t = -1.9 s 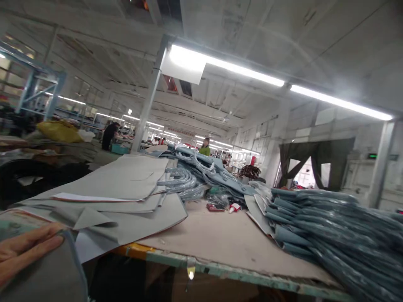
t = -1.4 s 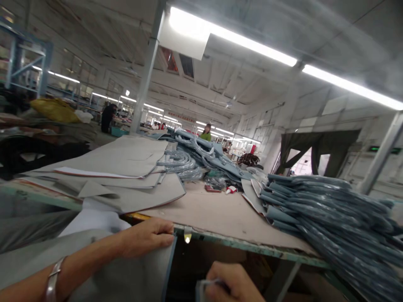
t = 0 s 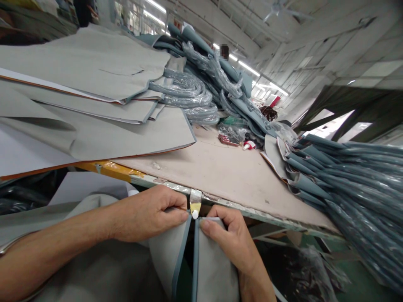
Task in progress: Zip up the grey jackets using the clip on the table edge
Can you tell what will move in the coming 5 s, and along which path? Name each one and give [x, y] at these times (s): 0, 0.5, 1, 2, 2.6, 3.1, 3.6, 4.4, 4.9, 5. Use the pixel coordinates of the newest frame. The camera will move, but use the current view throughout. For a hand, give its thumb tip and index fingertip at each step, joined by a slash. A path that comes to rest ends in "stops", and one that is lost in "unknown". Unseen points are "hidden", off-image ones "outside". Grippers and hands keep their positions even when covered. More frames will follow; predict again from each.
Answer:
grey jacket with blue zipper: [157, 264] [160, 265] [159, 267] [161, 266] [162, 268] [163, 265] [163, 261] [162, 262] [165, 261] [166, 261]
left hand: [189, 216]/[172, 223] [189, 216]/[174, 224] [192, 215]/[177, 224] [190, 219]/[174, 222] [193, 217]/[180, 223] [194, 218]/[179, 223] [191, 219]/[179, 221] [193, 217]/[179, 223] [197, 211]/[181, 221] [197, 212]/[180, 220]
right hand: [203, 222]/[210, 234] [205, 221]/[210, 232] [203, 219]/[210, 231] [202, 217]/[207, 228] [202, 217]/[208, 229] [202, 216]/[208, 227] [201, 218]/[206, 229] [200, 217]/[205, 227] stops

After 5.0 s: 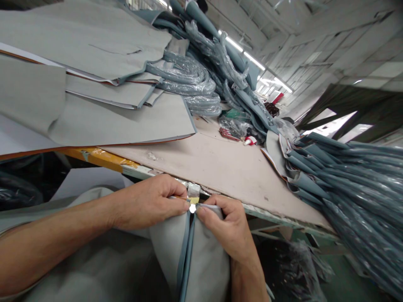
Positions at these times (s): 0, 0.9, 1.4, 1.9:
grey jacket with blue zipper: [157, 260] [159, 258] [157, 261] [137, 261]
left hand: [194, 209]/[175, 216] [190, 205]/[172, 212] [196, 193]/[180, 201] [220, 143]/[212, 148]
right hand: [198, 210]/[201, 221] [200, 211]/[202, 219] [206, 194]/[207, 206] [229, 148]/[229, 153]

